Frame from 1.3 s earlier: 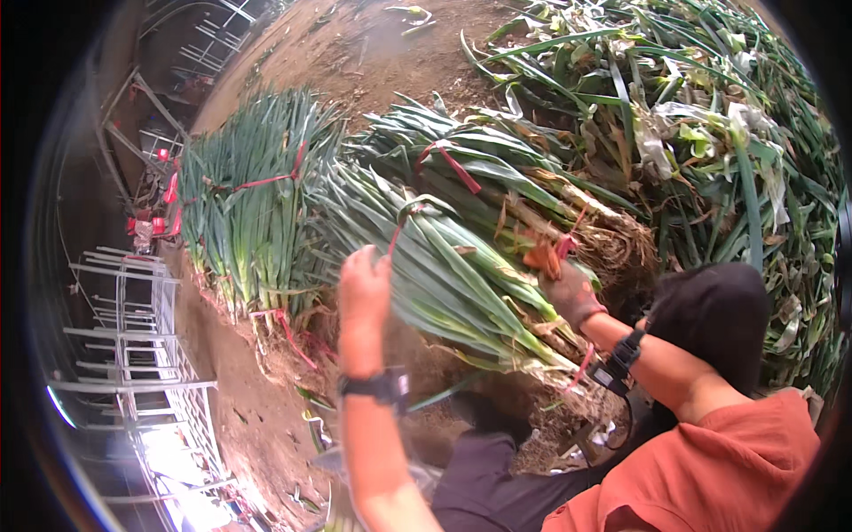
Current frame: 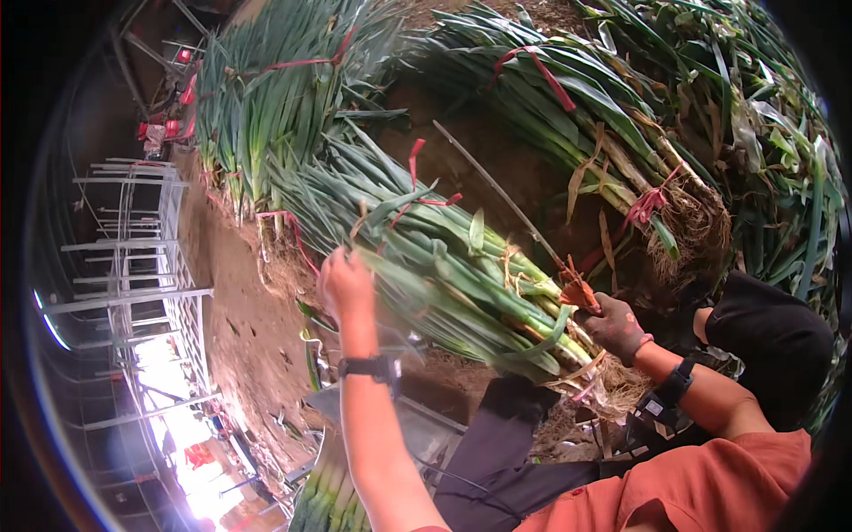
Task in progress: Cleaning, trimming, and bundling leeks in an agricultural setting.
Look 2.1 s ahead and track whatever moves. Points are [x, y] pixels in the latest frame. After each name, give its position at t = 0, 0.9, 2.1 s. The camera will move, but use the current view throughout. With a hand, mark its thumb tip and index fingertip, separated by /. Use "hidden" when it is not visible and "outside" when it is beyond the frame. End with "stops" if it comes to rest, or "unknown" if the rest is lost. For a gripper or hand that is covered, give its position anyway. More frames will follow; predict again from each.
long knife with orange-wrapped handle: [519, 217] [489, 258] [599, 192]
red plastic tie strip: [415, 197] [422, 198] [414, 423]
left hand: [353, 260]/[343, 254] [401, 226]/[397, 228] [414, 379]/[419, 365]
right hand: [579, 318]/[582, 310] [550, 311]/[566, 329] [636, 273]/[638, 276]

